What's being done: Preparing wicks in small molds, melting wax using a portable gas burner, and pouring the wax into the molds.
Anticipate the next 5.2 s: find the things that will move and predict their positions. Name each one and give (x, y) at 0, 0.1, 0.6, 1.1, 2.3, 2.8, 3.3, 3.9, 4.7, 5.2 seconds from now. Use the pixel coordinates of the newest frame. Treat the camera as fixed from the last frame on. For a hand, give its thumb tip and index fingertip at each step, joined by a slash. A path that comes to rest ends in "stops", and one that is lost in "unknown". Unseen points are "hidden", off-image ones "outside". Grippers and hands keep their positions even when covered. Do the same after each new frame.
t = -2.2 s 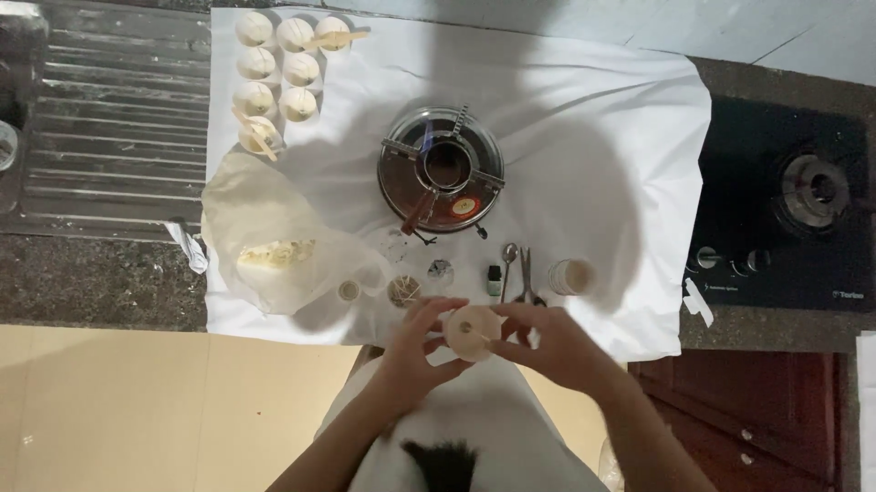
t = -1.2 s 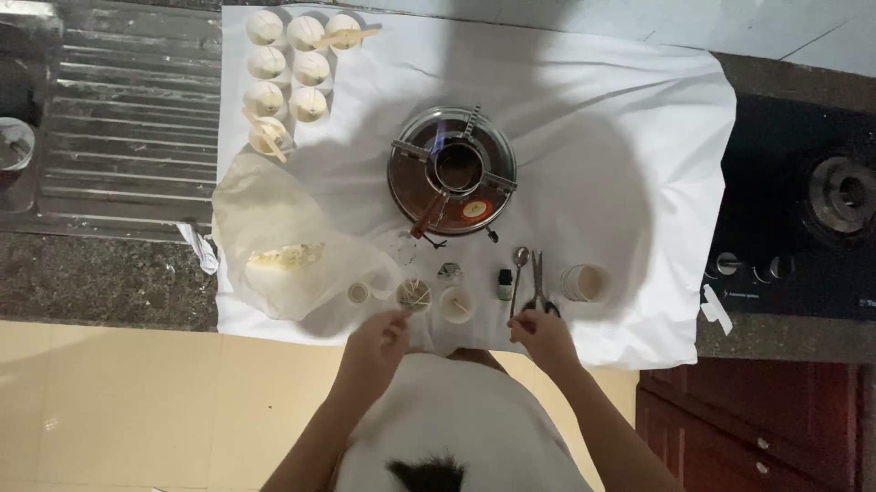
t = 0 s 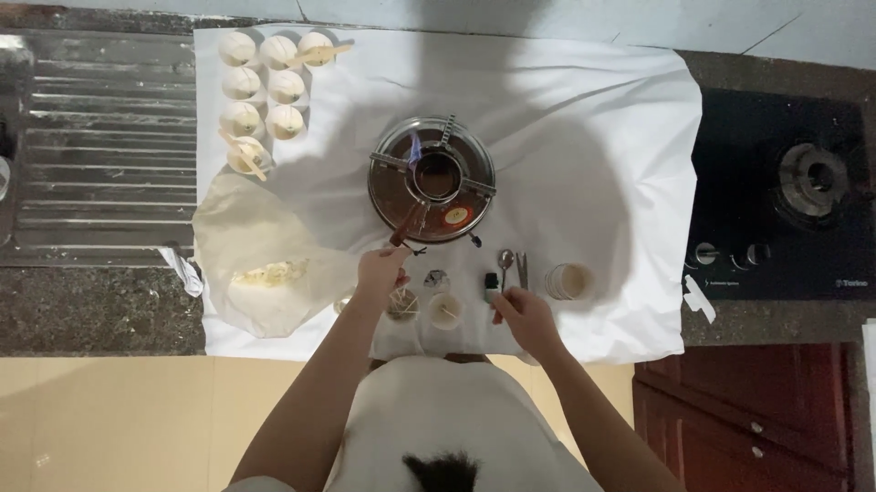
small steel pot with wooden handle: (437, 176) (437, 174) (436, 176) (437, 171) (442, 167) (470, 215) (477, 276) (469, 293) (458, 299) (457, 299)
left hand: (407, 252)/(404, 254) (409, 254)/(404, 258) (407, 249)/(405, 254) (430, 255)/(425, 258) (408, 325)/(415, 324) (380, 355)/(395, 355) (345, 383)/(355, 380) (320, 414)/(327, 415) (317, 425)/(323, 426) (316, 426)/(323, 424)
right hand: (495, 295)/(494, 309) (491, 285)/(488, 300) (495, 301)/(493, 316) (442, 245)/(443, 249) (468, 225)/(454, 245) (516, 279)/(500, 288) (537, 326)/(545, 350) (527, 338)/(526, 338) (518, 344)/(522, 337) (520, 345)/(525, 333)

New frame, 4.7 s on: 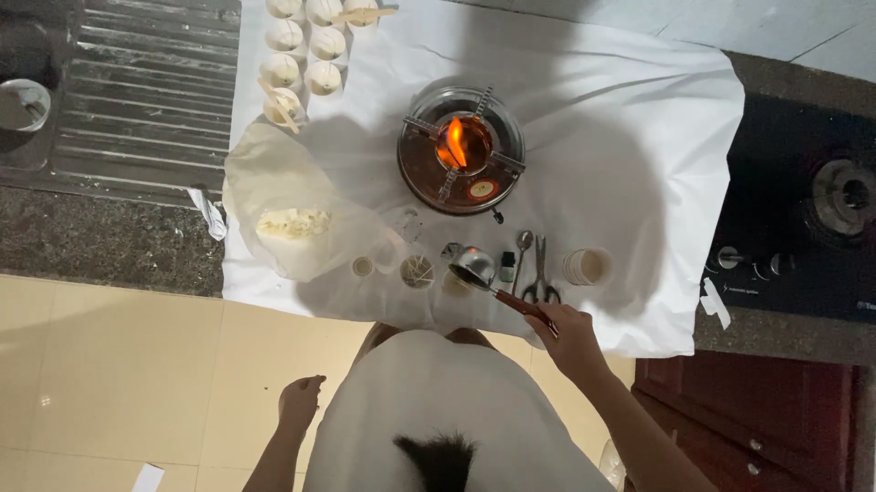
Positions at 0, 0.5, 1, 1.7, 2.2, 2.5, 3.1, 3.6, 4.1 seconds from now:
small steel pot with wooden handle: (474, 268) (472, 268) (472, 268) (468, 272) (466, 275) (469, 266) (492, 150) (472, 138) (466, 145)
right hand: (528, 319)/(532, 314) (529, 321)/(535, 310) (528, 322)/(537, 307) (530, 320)/(535, 308) (528, 323)/(534, 307) (529, 318)/(531, 307) (523, 201)/(506, 217) (488, 191)/(470, 204) (455, 221)/(448, 221)

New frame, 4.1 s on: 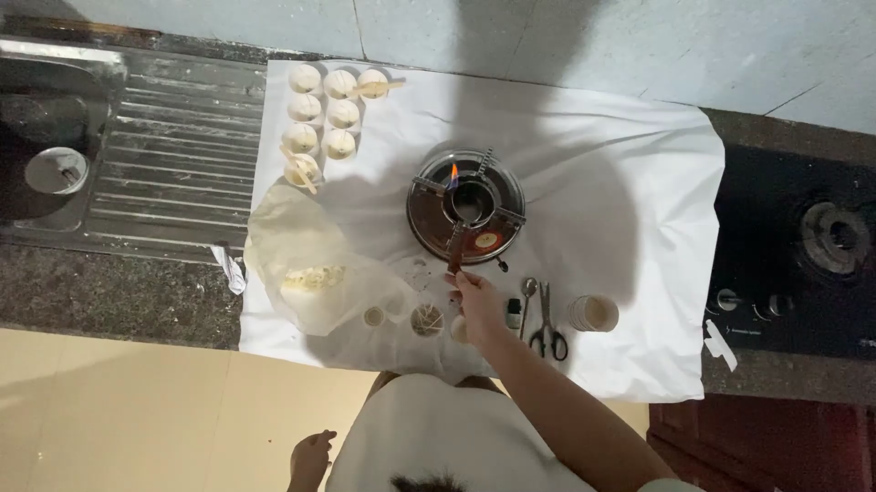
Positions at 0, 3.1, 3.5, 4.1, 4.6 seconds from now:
flat wooden wick holder stick: (298, 168) (283, 145) (282, 126) (463, 333) (467, 358)
left hand: (328, 432)/(337, 435) (272, 133)/(265, 146) (253, 100)/(253, 107) (429, 316)/(435, 319) (437, 357)/(431, 351)

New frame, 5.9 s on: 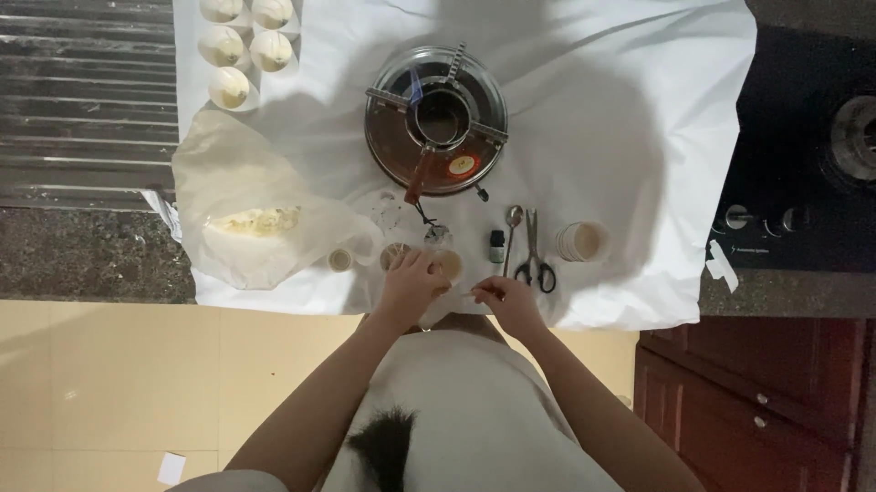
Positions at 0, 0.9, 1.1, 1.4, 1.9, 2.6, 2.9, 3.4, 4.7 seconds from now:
flat wooden wick holder stick: (456, 297) (455, 298) (447, 294) (434, 287) (427, 276) (444, 268) (447, 268) (443, 270) (436, 273)
left hand: (444, 289)/(438, 280) (436, 305)/(436, 300) (413, 307)/(415, 302) (406, 303)/(409, 304) (400, 296)/(402, 298) (416, 284)/(420, 286) (423, 281)/(424, 286) stops
right hand: (476, 292)/(475, 293) (476, 292)/(477, 293) (485, 284)/(484, 277) (464, 285)/(460, 279) (451, 279)/(454, 278) (446, 272)/(451, 267) (445, 275)/(452, 272) (446, 272)/(449, 270) (468, 254)/(475, 245)

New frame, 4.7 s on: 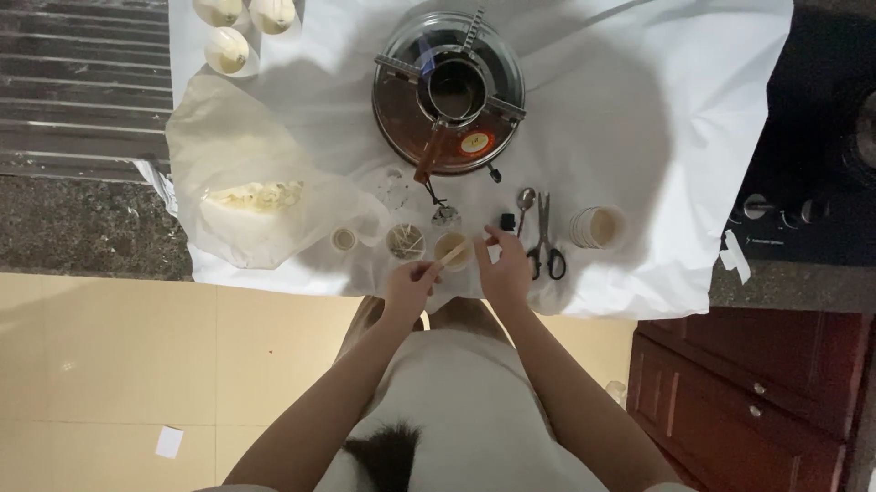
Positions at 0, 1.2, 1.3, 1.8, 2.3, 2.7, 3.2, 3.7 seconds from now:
small paper cup with wick: (453, 250) (453, 250) (453, 250) (453, 250) (456, 250) (460, 263) (448, 269) (399, 240)
left hand: (435, 265)/(438, 270) (437, 264)/(440, 272) (437, 265)/(441, 272) (436, 267)/(440, 272) (405, 290)/(413, 295) (425, 267)/(425, 257) (428, 258)/(428, 253) (370, 225)/(375, 240)
right hand: (479, 239)/(486, 230) (456, 254)/(458, 253) (457, 257)/(459, 256) (481, 256)/(485, 256) (474, 254)/(476, 264) (482, 268)/(487, 275) (470, 273)/(481, 285) (460, 268)/(479, 285)

